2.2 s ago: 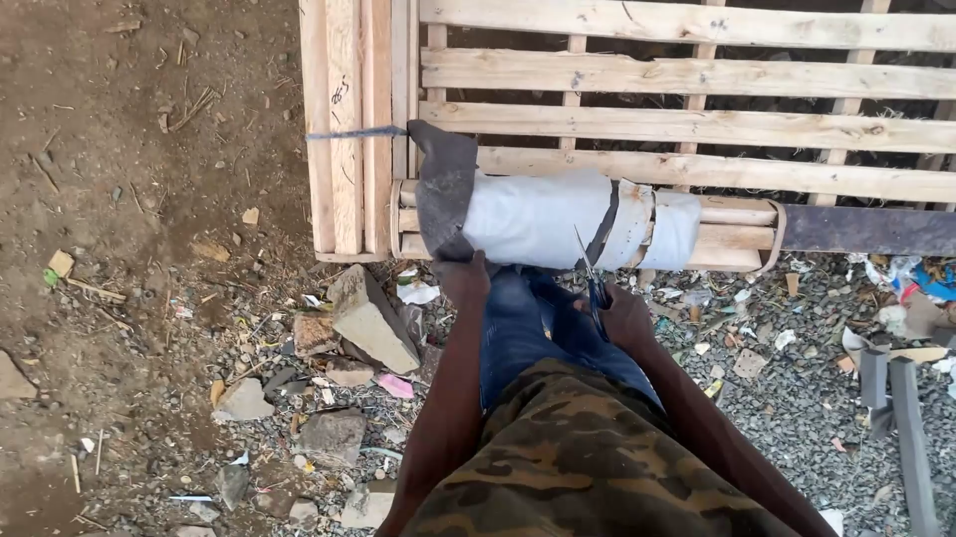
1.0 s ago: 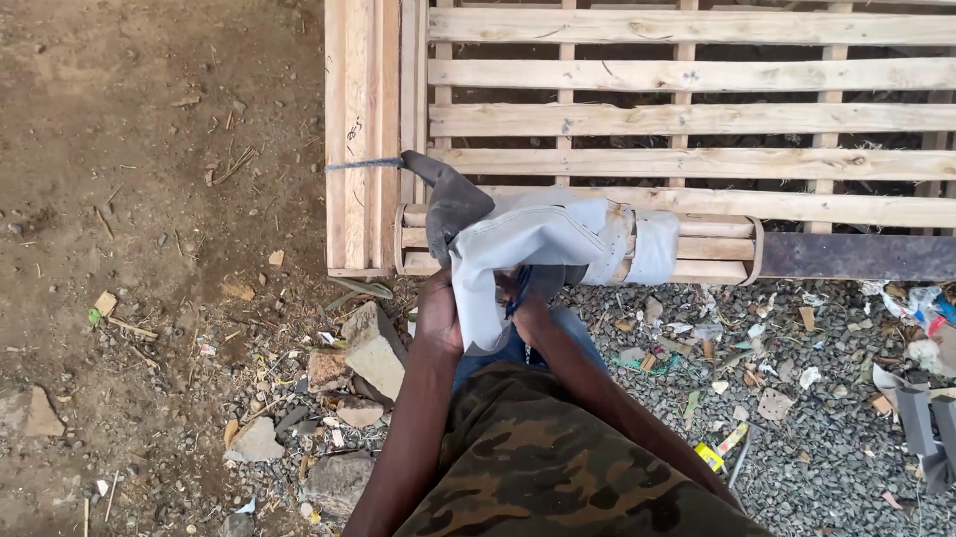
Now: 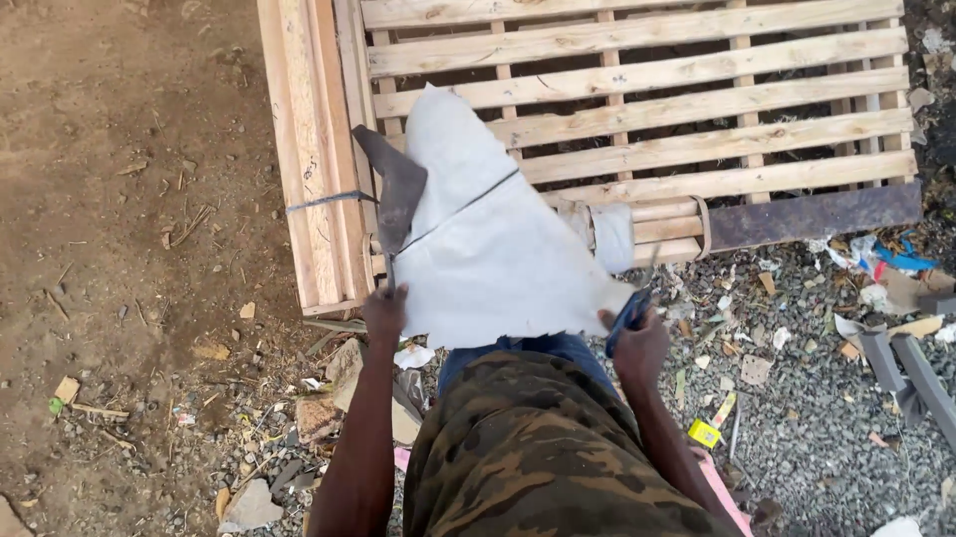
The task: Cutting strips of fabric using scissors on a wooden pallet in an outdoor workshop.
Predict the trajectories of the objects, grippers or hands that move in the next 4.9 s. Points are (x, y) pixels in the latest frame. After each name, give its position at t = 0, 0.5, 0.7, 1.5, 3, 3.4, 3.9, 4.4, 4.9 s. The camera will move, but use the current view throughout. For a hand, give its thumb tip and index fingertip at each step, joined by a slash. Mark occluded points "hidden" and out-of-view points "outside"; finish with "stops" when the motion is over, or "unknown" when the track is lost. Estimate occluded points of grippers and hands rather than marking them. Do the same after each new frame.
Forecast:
blue-handled scissors: (633, 309) (606, 363) (600, 374) (585, 470) (566, 425) (560, 410) (565, 396) (559, 373) (547, 354)
large white and grey fabric sheet: (478, 246) (491, 293) (489, 301) (493, 304) (481, 300) (479, 298) (479, 290) (483, 308) (484, 308)
left hand: (413, 284)/(402, 300) (528, 375)/(496, 347) (536, 350)/(520, 353) (549, 375)/(539, 367) (550, 398)/(535, 389) (551, 394)/(522, 400) (556, 394)/(530, 400) (556, 401)/(529, 420) (548, 413)/(545, 412)
right hand: (589, 316)/(616, 327) (575, 369)/(597, 377) (570, 389)/(591, 393) (588, 458)/(571, 493) (557, 423)/(567, 457) (551, 405)/(559, 439) (550, 391)/(564, 424) (543, 364)/(556, 399) (529, 344)/(545, 380)

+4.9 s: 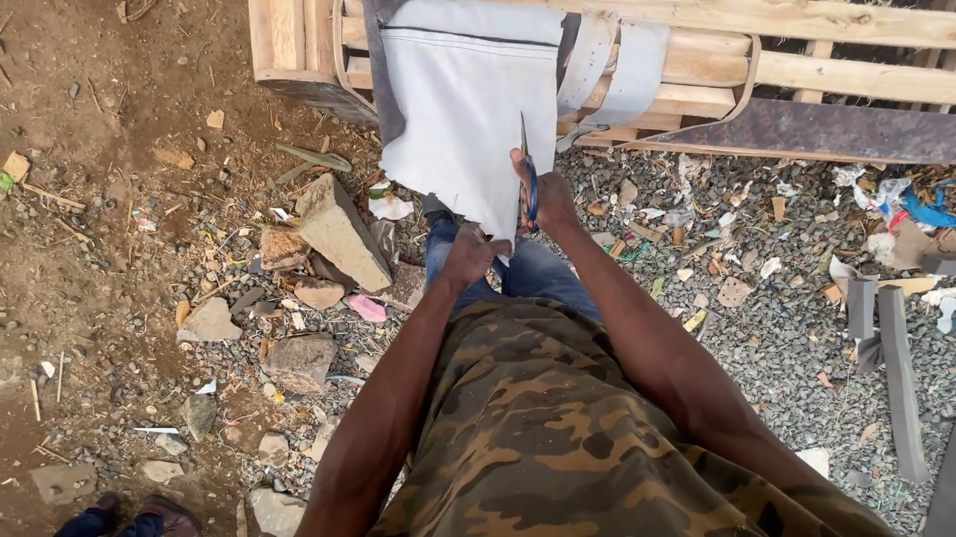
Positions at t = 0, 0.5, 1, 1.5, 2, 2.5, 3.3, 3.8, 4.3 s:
blue-handled scissors: (527, 172) (524, 147) (526, 119) (513, 102) (519, 91) (523, 90) (534, 64) (549, 48) (560, 39)
large white and grey fabric sheet: (468, 107) (460, 107) (449, 108) (440, 94) (439, 94) (451, 109) (460, 127) (460, 135) (453, 142)
left hand: (515, 244)/(512, 245) (500, 253)/(497, 262) (482, 257)/(507, 242) (480, 245)/(470, 265) (477, 247)/(480, 255) (482, 282)/(466, 293) (423, 349)/(424, 328) (394, 401)/(400, 365) (377, 392)/(372, 397)
right hand: (510, 153)/(519, 205) (507, 123)/(510, 178) (515, 91)/(515, 151) (499, 73)/(500, 131) (510, 62)/(498, 131) (512, 59)/(508, 116) (531, 23)/(516, 90) (542, 10)/(540, 69) (549, 8)/(545, 68)

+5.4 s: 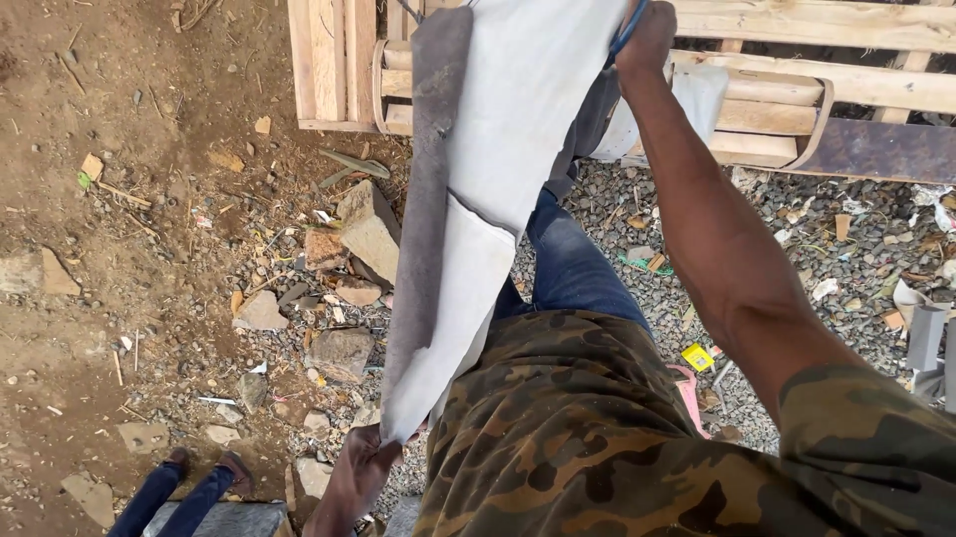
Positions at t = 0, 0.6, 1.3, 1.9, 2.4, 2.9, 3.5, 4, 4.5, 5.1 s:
blue-handled scissors: (629, 27) (727, 2) (730, 116) (732, 198) (643, 213) (657, 191) outside (559, 225) (569, 241) (551, 384)
large white and grey fabric sheet: (481, 194) (494, 170) (546, 100) (545, 131) (560, 126) (525, 125) outside (437, 59) (436, 80) (459, 163)
grey and white fabric strip: hidden (595, 128) (718, 22) (651, 103) stops
left hand: (401, 439)/(391, 448) (381, 366)/(378, 349) (475, 123)/(494, 60) (620, 277)/(635, 275) (612, 177)/(538, 126) (487, 157)/(480, 149) outside (393, 195)/(391, 192) (515, 240)/(498, 235) (513, 290)/(510, 275)
right hand: outside/(640, 33) outside/(689, 39) (762, 56)/(795, 63) (696, 187)/(706, 203) (583, 264)/(624, 248) (607, 207)/(624, 220) (765, 9)/(822, 13) (519, 249)/(547, 257) (534, 276)/(563, 271) (554, 373)/(537, 412)

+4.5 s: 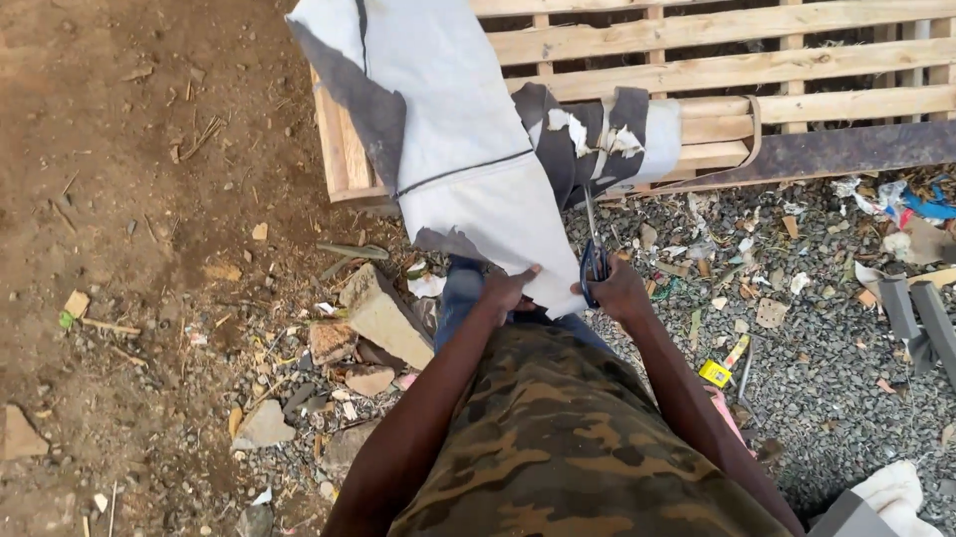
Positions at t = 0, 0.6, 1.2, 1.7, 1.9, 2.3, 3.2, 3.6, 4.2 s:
blue-handled scissors: (593, 251) (621, 377) (584, 354) (565, 336) (564, 323) (558, 303) (531, 245) (528, 223) (527, 200)
large white and grey fabric sheet: (448, 142) (487, 198) (487, 216) (478, 206) (478, 210) (475, 197) (462, 173) (453, 182) (461, 193)
left hand: (540, 266)/(519, 271) (556, 303)/(545, 295) (550, 310)/(546, 311) (537, 312)/(524, 318) (551, 319)/(545, 324) (541, 324)/(524, 332) (519, 331)/(515, 332) (539, 335)/(532, 340) (541, 368)/(522, 365)
right hand: (570, 288)/(593, 281) (623, 363)/(613, 413) (574, 344)/(584, 381) (555, 327)/(568, 364) (550, 307)/(563, 348) (542, 286)/(558, 327) (513, 221)/(524, 268) (512, 209)/(522, 239) (509, 179)/(523, 224)

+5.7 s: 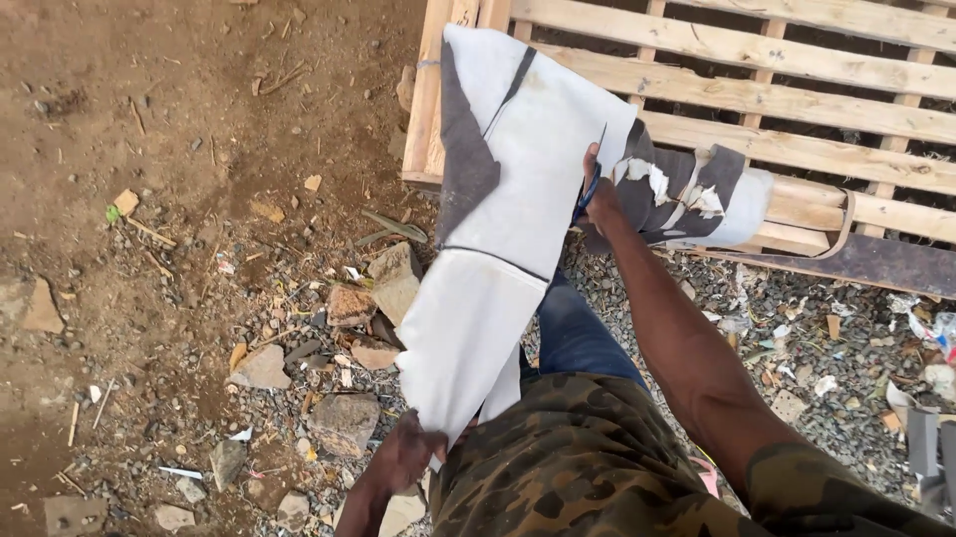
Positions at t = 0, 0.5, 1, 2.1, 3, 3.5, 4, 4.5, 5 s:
blue-handled scissors: (592, 176) (598, 152) (613, 135) outside (680, 233) (650, 267) (759, 260) (569, 297) (590, 343)
large white and grey fabric sheet: (500, 224) (501, 231) (496, 244) (572, 134) (568, 181) (535, 209) (618, 95) (515, 175) (524, 202)
grey and white fabric strip: hidden hidden (625, 180) (817, 74) (628, 190) stops
left hand: (403, 418)/(426, 447) (453, 468)/(437, 464) (444, 497)/(436, 481) (602, 201)/(594, 210) (660, 304)/(615, 321) (481, 207)/(462, 202) outside (520, 252)/(507, 272) (552, 365)/(542, 358)
right hand: (592, 146)/(571, 197) (593, 117)/(586, 167) (614, 95)/(603, 146) (864, 58)/(902, 36) (654, 258)/(664, 256) (624, 288)/(638, 286) (705, 267)/(719, 277) (554, 303)/(564, 309) (583, 356)/(593, 358)

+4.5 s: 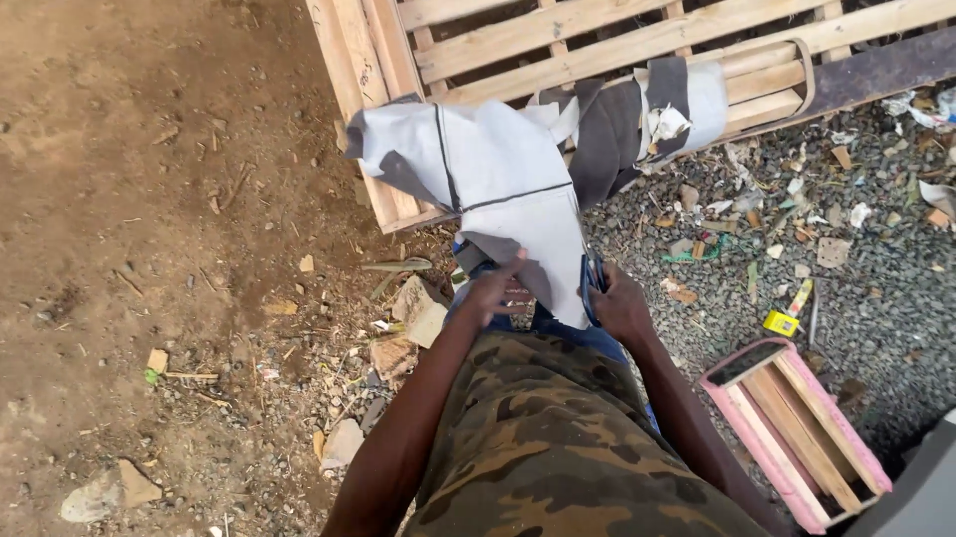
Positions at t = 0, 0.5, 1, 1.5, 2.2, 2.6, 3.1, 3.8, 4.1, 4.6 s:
blue-handled scissors: (589, 273) (627, 302) (698, 335) (755, 428) (706, 400) (693, 392) (685, 390) (649, 356) (640, 344) (629, 335)
large white and grey fabric sheet: (485, 186) (504, 203) (521, 219) (537, 255) (541, 270) (533, 266) (535, 268) (544, 270) (538, 269) (534, 274)
left hand: (524, 253)/(521, 273) (602, 337)/(589, 331) (629, 341)/(606, 318) (643, 358)/(634, 346) (656, 365)/(643, 353) (648, 370)/(642, 359) (647, 386)/(643, 374) (655, 406)/(651, 390) (654, 412)/(647, 392) (657, 429)/(653, 413)
right hand: (578, 286)/(589, 285) (627, 317)/(636, 314) (689, 349)/(694, 354) (740, 412)/(764, 463) (694, 387)/(715, 428) (680, 383)/(705, 422) (671, 385)/(699, 417) (636, 354)/(660, 383) (621, 337)/(651, 368) (602, 322)/(638, 346)

